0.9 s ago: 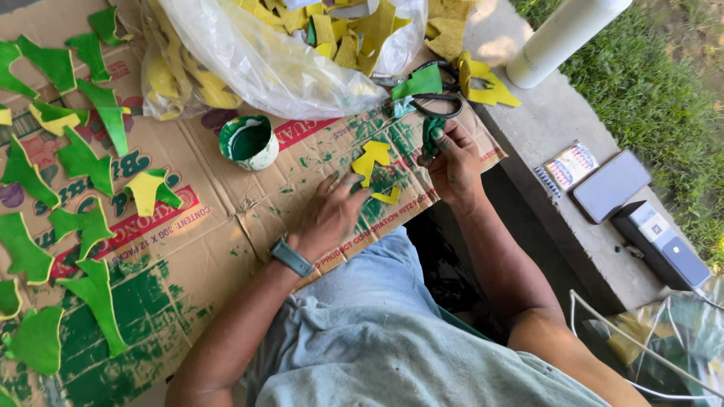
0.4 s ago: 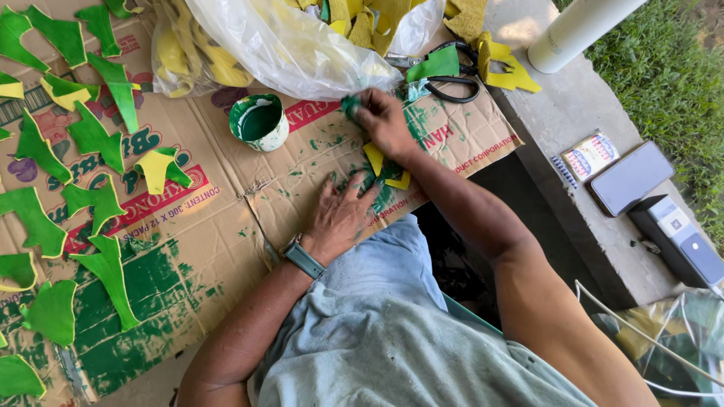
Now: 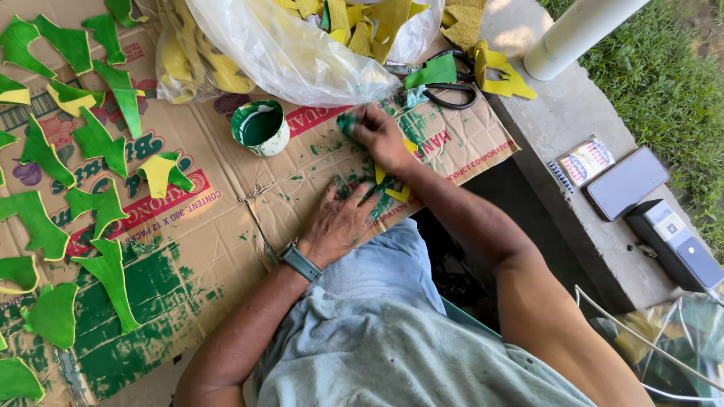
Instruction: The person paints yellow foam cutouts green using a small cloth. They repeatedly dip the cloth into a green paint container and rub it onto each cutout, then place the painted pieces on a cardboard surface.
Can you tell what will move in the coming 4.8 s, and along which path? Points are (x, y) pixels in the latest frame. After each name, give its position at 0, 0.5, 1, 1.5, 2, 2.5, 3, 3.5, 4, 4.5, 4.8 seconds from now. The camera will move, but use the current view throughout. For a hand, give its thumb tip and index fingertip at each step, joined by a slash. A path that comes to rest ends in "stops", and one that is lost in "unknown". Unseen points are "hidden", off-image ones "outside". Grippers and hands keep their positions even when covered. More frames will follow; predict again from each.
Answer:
green paint-soaked cloth: (347, 122) (375, 104) (372, 111) (378, 111) (381, 109) (480, 74) (482, 87) (376, 112) (408, 58) (263, 118) (257, 122)
yellow foam cutout, partly green: (381, 175) (387, 169) (384, 170) (383, 169) (383, 168) (441, 205) (397, 182) (375, 185) (393, 180) (360, 168) (364, 177)
left hand: (370, 221)/(376, 193) (369, 222)/(378, 193) (382, 207)/(375, 169) (384, 216)/(380, 174) (362, 216)/(349, 198) (429, 217)/(432, 201) (401, 190)/(404, 159) (357, 214)/(358, 177) (371, 203)/(372, 179) (361, 201)/(365, 180) (363, 206)/(364, 182)
right hand: (347, 128)/(346, 125) (383, 102)/(382, 99) (375, 112)/(376, 111) (380, 108)/(382, 108) (384, 106)/(384, 105) (491, 72)/(490, 70) (488, 86)/(491, 84) (378, 113)/(377, 114) (412, 62)/(420, 52) (269, 118)/(263, 113) (256, 110)/(272, 116)

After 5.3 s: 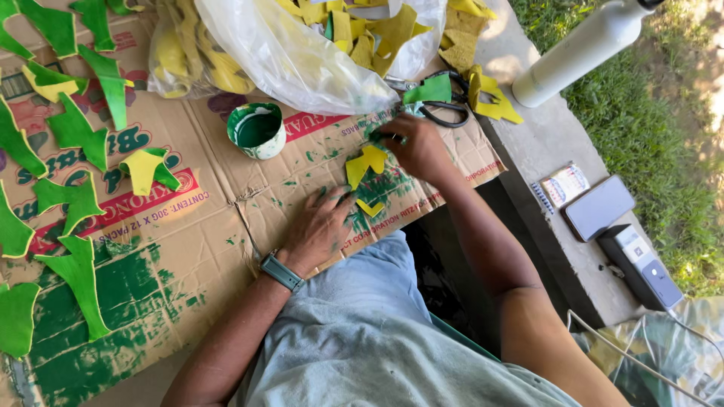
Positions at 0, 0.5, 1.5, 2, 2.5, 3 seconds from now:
green paint-soaked cloth: (380, 137) (348, 182) (369, 176) (350, 178) (356, 187) (354, 178)
yellow foam cutout, partly green: (362, 173) (357, 194) (356, 178) (355, 199) stops
left hand: (351, 225)/(354, 196) (343, 231)/(351, 207) (344, 235)/(350, 205) stops
right hand: (382, 142)/(377, 132) (357, 176)/(350, 168) (380, 173)/(374, 162) (351, 176)/(348, 167) (359, 192)/(354, 180) (363, 175)/(356, 164)

